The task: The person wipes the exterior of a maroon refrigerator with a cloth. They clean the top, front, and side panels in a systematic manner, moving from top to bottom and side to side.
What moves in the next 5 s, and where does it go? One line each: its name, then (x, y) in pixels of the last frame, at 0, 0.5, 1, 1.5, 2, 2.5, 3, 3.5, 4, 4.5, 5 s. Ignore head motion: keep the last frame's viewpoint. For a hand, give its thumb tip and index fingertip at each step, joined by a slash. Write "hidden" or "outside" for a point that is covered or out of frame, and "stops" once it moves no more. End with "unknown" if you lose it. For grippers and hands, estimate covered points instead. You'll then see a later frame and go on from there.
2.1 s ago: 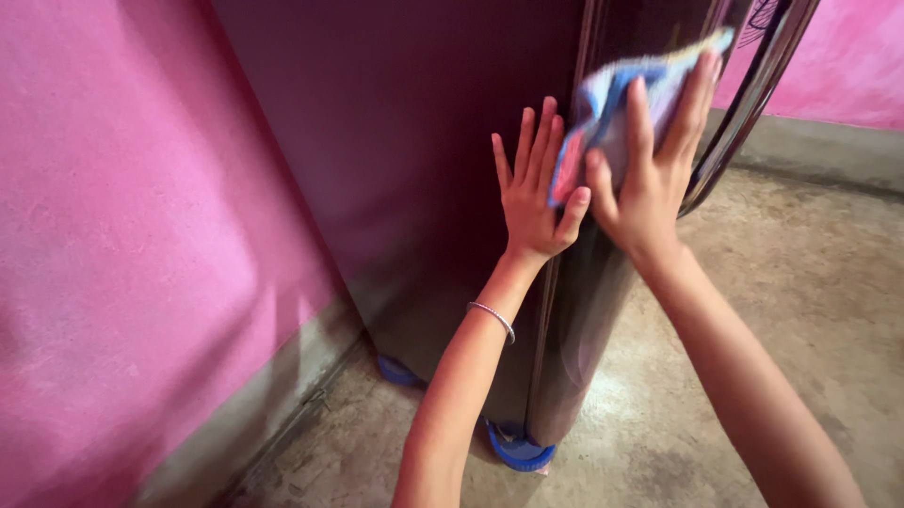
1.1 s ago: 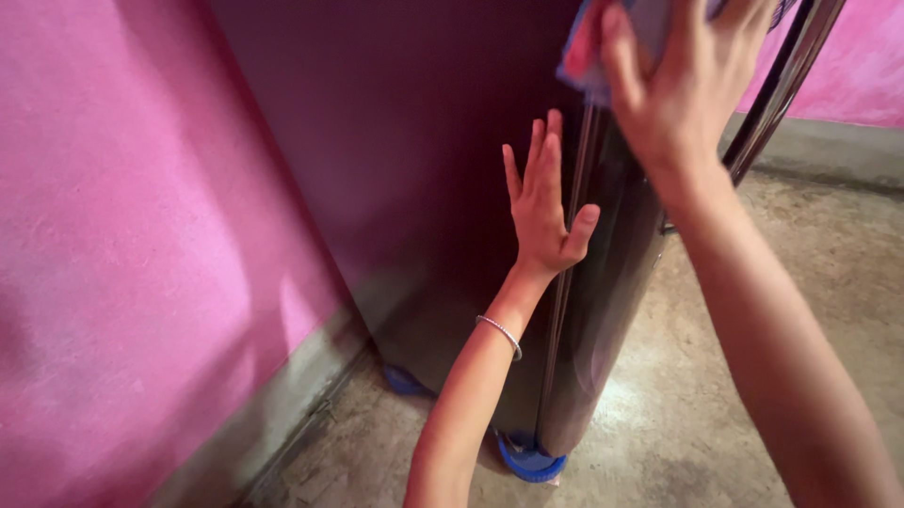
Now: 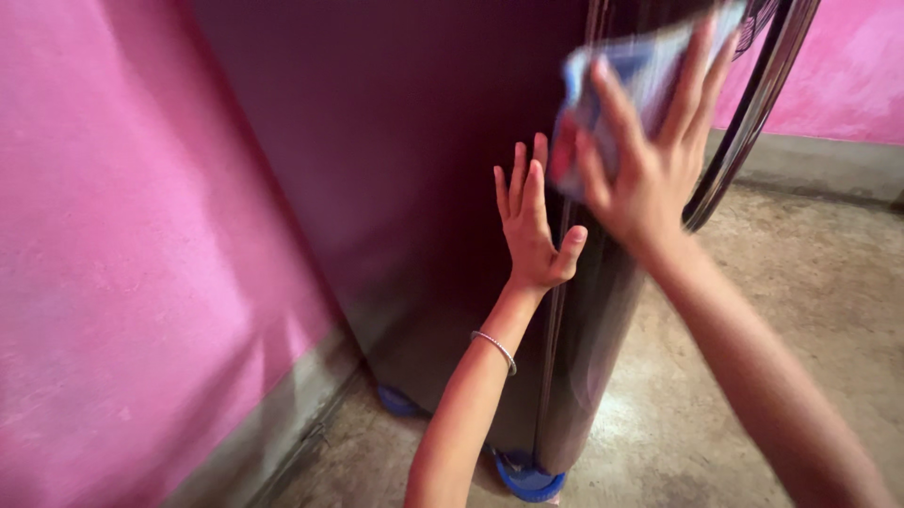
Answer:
blue patterned cleaning cloth: (638, 102) (607, 56) (635, 152) (616, 247) (602, 282) (597, 283) (591, 268) (588, 315) (578, 366) (562, 428) (546, 468)
left hand: (581, 224)/(531, 157) (579, 234)/(528, 168) (579, 243)/(528, 172) (579, 261)/(539, 186) (596, 326)/(597, 292) (593, 336)/(556, 294) (572, 328)/(554, 273) (568, 369)/(553, 316) (564, 412)/(549, 365) (552, 462)/(539, 425) (544, 495)/(531, 463)
right hand: (588, 129)/(604, 73) (613, 63)/(626, 8) (581, 191)/(578, 143) (564, 271)/(566, 240) (561, 292)/(568, 269) (558, 299)/(575, 278) (561, 289)/(566, 259) (558, 328)/(563, 303) (553, 381)/(560, 364) (539, 442)/(545, 429) (537, 487)/(535, 462)

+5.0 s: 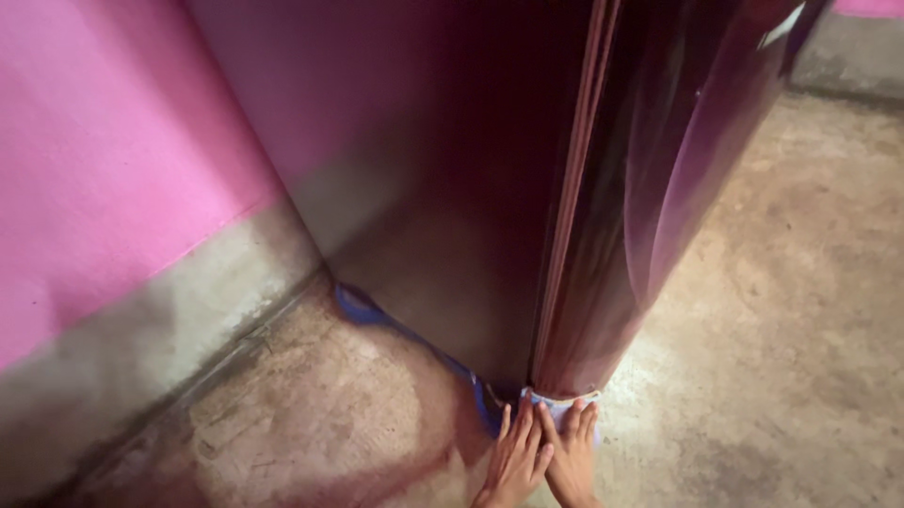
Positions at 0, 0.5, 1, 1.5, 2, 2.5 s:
blue patterned cleaning cloth: (559, 412) (612, 287) (652, 91) outside outside outside
left hand: (552, 445)/(539, 402) (592, 340)/(587, 295) (618, 174)/(605, 107) (637, 78)/outside (681, 61)/outside outside
right hand: (545, 436)/(545, 404) (570, 308)/(612, 284) (595, 140)/(630, 73) (603, 45)/outside (631, 26)/outside outside

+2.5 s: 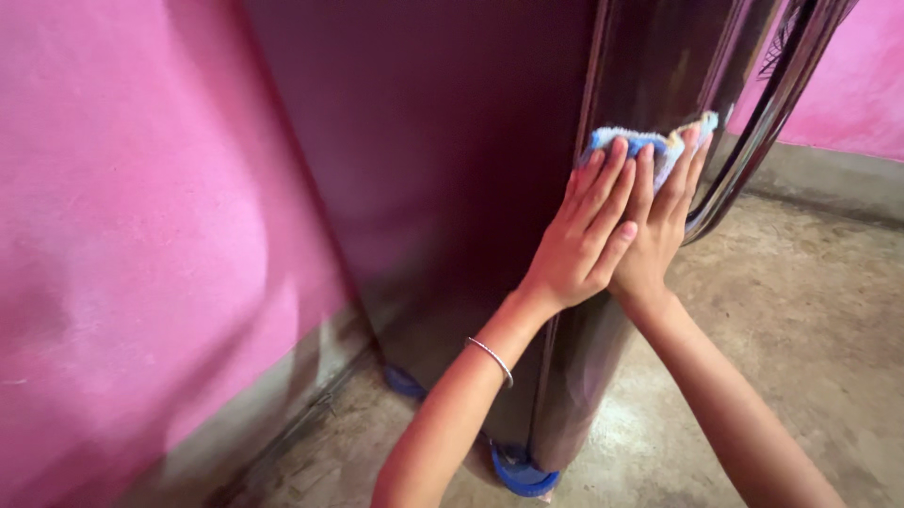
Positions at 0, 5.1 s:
left hand: (630, 227)/(629, 165) (818, 67)/(782, 31)
right hand: (613, 189)/(646, 148) (790, 15)/outside

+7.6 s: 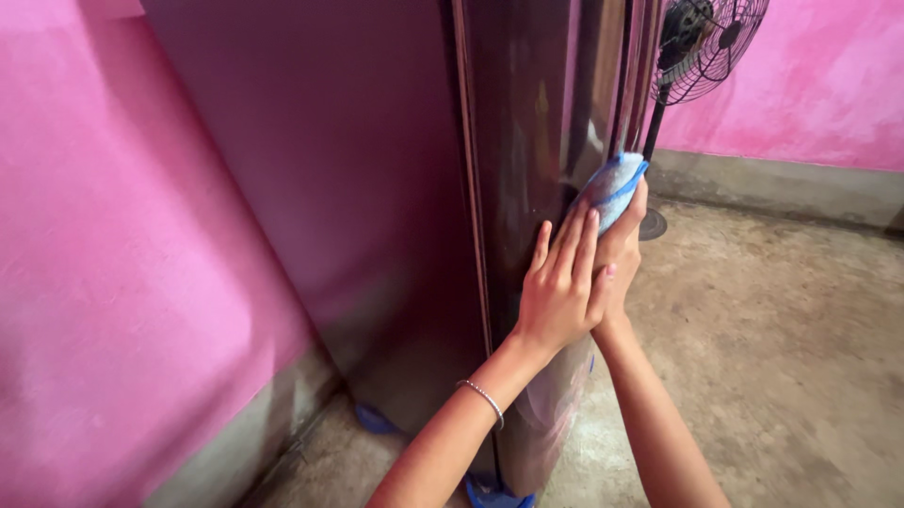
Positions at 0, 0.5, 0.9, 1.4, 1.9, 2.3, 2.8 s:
blue patterned cleaning cloth: (610, 195) (606, 192) (615, 3) (597, 19) (629, 16) (632, 41) (636, 71)
left hand: (610, 268)/(589, 211) (582, 206)/(585, 161) (615, 131)/(618, 73) (613, 127)/(606, 71) (617, 127)/(604, 66) (624, 131)/(605, 61) (637, 160)/(604, 82)
right hand: (584, 207)/(646, 176) (581, 201)/(639, 171) (603, 14)/outside outside (618, 25)/outside (598, 68)/outside (592, 103)/(675, 29)

